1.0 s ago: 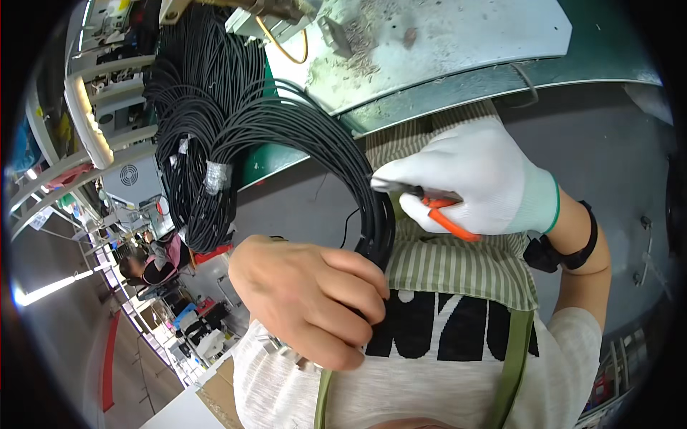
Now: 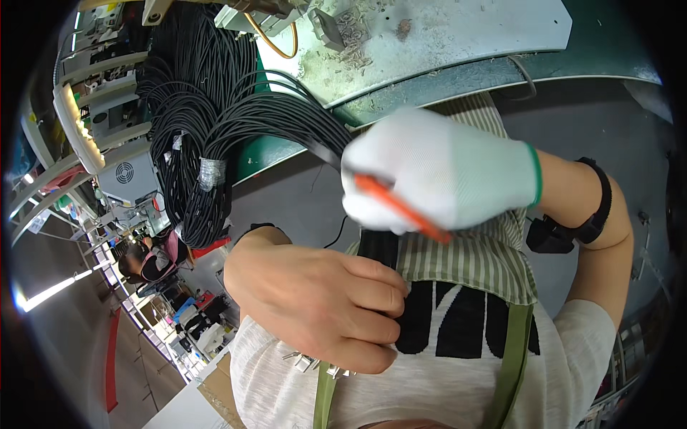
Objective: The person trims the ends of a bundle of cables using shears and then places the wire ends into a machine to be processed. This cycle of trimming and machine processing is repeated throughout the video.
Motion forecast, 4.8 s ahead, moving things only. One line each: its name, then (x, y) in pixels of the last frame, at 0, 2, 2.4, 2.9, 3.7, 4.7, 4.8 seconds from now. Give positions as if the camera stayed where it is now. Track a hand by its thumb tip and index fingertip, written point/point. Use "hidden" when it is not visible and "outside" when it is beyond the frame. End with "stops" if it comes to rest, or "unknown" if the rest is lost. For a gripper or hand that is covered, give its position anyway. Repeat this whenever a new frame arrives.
orange-handled shears: (374, 189) (428, 133) (419, 119) (429, 141) (449, 118) (429, 126) (424, 155)
bundle of black cables with metal connectors: (306, 129) (271, 118) (263, 122) (261, 119) (283, 120) (276, 114) (273, 112)
left hand: (373, 352)/(378, 343) (388, 171)/(394, 156) (373, 111)/(366, 98) (372, 103)/(355, 90) (383, 182)/(407, 160) (387, 161)/(374, 131) (380, 153)/(367, 122)
right hand: (362, 198)/(387, 207) (393, 139)/(400, 130) (412, 100)/(406, 73) (409, 128)/(414, 115) (423, 129)/(434, 149) (402, 140)/(415, 153) (393, 138)/(409, 136)

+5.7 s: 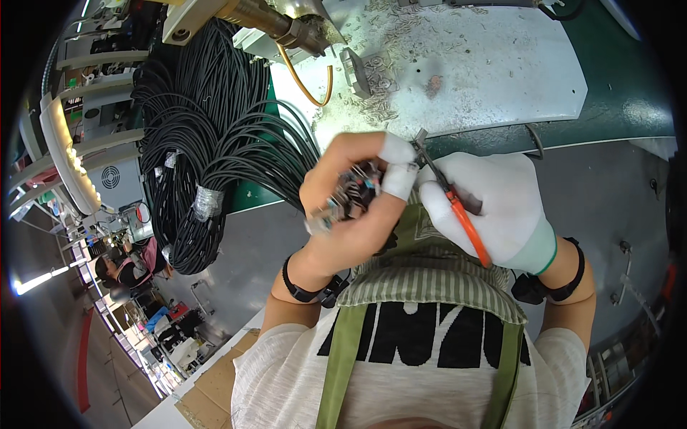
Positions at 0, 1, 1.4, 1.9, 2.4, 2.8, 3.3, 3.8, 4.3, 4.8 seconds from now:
orange-handled shears: (456, 206) (430, 88) (389, 53) (387, 53) (387, 54) (485, 111) (439, 164) (499, 187) (463, 194) (452, 211)
bundle of black cables with metal connectors: (279, 169) (300, 191) (302, 174) (307, 177) (308, 177) (306, 192) (272, 172) (301, 173) (283, 167) (276, 169)
left hand: (404, 168)/(389, 152) (327, 102)/(328, 104) (332, 81)/(327, 91) (333, 89)/(331, 89) (335, 89)/(331, 94) (324, 132)/(313, 107) (394, 200)/(378, 147) (433, 206)/(452, 199) (409, 173)/(403, 154) (402, 168)/(392, 158)
right hand: (436, 190)/(439, 177) (400, 81)/(407, 100) (355, 59)/(381, 82) (357, 60)/(382, 86) (361, 65)/(384, 85) (457, 95)/(466, 91) (409, 169)/(413, 178) (469, 200)/(478, 217) (462, 166)/(468, 148) (433, 206)/(435, 192)

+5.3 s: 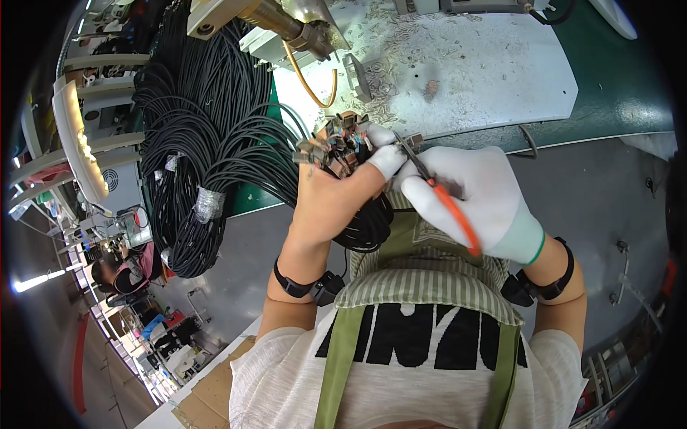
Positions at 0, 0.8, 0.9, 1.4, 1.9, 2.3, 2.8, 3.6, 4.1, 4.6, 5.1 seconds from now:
orange-handled shears: (440, 191) (390, 59) (389, 57) (387, 59) (387, 61) (385, 59) (385, 59) (538, 174) (449, 201) (480, 196) (498, 150)
bundle of black cables with metal connectors: (277, 172) (309, 174) (308, 173) (316, 176) (316, 180) (315, 188) (316, 187) (295, 195) (251, 198) (275, 192) (292, 176)
left hand: (393, 154)/(382, 146) (334, 84)/(332, 83) (336, 87)/(332, 87) (333, 89)/(331, 103) (338, 89)/(335, 95) (336, 85)/(334, 82) (340, 86)/(332, 75) (258, 176)/(271, 165) (400, 217)/(396, 193) (455, 189)/(457, 154) (445, 185)/(447, 171)
right hand: (424, 186)/(427, 183) (359, 65)/(379, 86) (355, 62)/(377, 86) (360, 71)/(377, 86) (358, 68)/(376, 90) (354, 61)/(373, 84) (358, 67)/(378, 86) (521, 145)/(528, 134) (406, 200)/(416, 197) (446, 180)/(440, 183) (468, 146)/(465, 147)

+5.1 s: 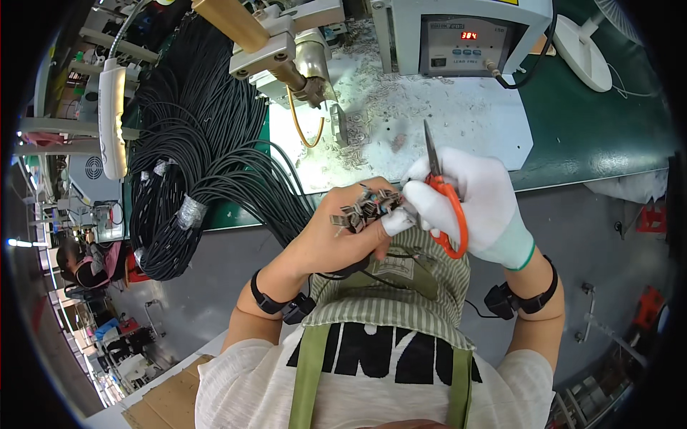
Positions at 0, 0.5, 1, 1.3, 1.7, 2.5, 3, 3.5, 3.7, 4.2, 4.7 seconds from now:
orange-handled shears: (442, 193) (446, 203) (459, 243) (453, 246) (426, 232) (436, 249) (426, 243) (399, 226) (386, 220) (381, 214) (377, 217)
bundle of black cables with metal connectors: (274, 198) (282, 197) (261, 197) (259, 206) (271, 202) (289, 201) (284, 200) (265, 200) (259, 196) stops
left hand: (399, 221)/(402, 210) (399, 216)/(401, 197) (409, 272)/(430, 262) (406, 239)/(413, 212) (388, 206)/(381, 197) (401, 225)/(401, 203) (398, 215)/(390, 195) (363, 199)/(362, 187) (353, 193)/(350, 182) stops
right hand: (416, 188)/(416, 190) (425, 186)/(421, 192) (436, 245)/(448, 267) (419, 242)/(429, 236) (426, 216)/(427, 194) (420, 238)/(425, 231) (420, 223)/(426, 215) (377, 224)/(377, 240) (361, 219)/(364, 227) (363, 216)/(368, 217) (363, 210)/(376, 208)

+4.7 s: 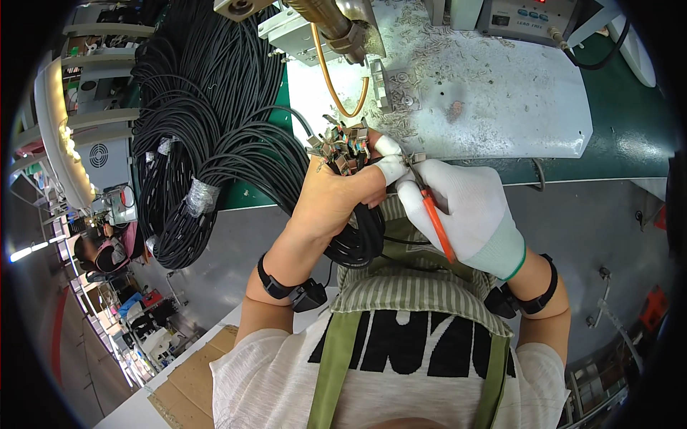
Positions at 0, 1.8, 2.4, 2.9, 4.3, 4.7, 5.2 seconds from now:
orange-handled shears: (428, 202) (423, 80) (454, 181) (499, 197) (496, 246) (478, 241) (465, 225)
bundle of black cables with metal connectors: (279, 177) (321, 190) (286, 181) (302, 184) (329, 189) (315, 186) (299, 190)
left hand: (399, 167)/(392, 154) (356, 92)/(356, 87) (414, 211)/(407, 189) (429, 219)/(429, 193) (462, 205)/(452, 183) (449, 199)/(439, 180) (427, 192)/(421, 173)
right hand: (412, 193)/(426, 190) (404, 86)/(413, 102) (429, 173)/(439, 152) (474, 188)/(465, 194) (482, 240)/(490, 233) (465, 223)/(473, 216) (439, 227)/(438, 227)

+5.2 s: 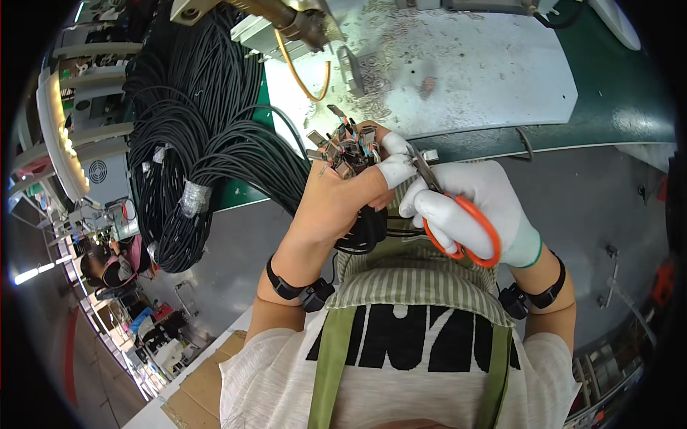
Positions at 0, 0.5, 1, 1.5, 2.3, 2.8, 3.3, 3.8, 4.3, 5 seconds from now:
orange-handled shears: (449, 199) (395, 65) (383, 53) (380, 55) (466, 169) (460, 167) (450, 192) (448, 190) (444, 214) (433, 206)
bundle of black cables with metal connectors: (277, 177) (304, 185) (296, 175) (299, 178) (261, 164) (268, 168) (278, 168) (262, 165) (270, 168) (261, 166)
left hand: (403, 167)/(396, 150) (324, 78)/(323, 75) (328, 79)/(328, 73) (328, 90)/(322, 79) (380, 188)/(381, 171) (401, 185)/(390, 155) (402, 186)/(403, 166) (385, 171)/(368, 154) (402, 177)/(392, 168) (387, 168)/(375, 152)
right hand: (421, 203)/(422, 205) (365, 72)/(379, 74) (348, 58)/(366, 76) (351, 65)/(364, 80) (441, 145)/(454, 127) (427, 156)/(448, 165) (424, 197)/(429, 194) (431, 162)/(429, 139) (425, 211)/(422, 196) (409, 207)/(422, 198)

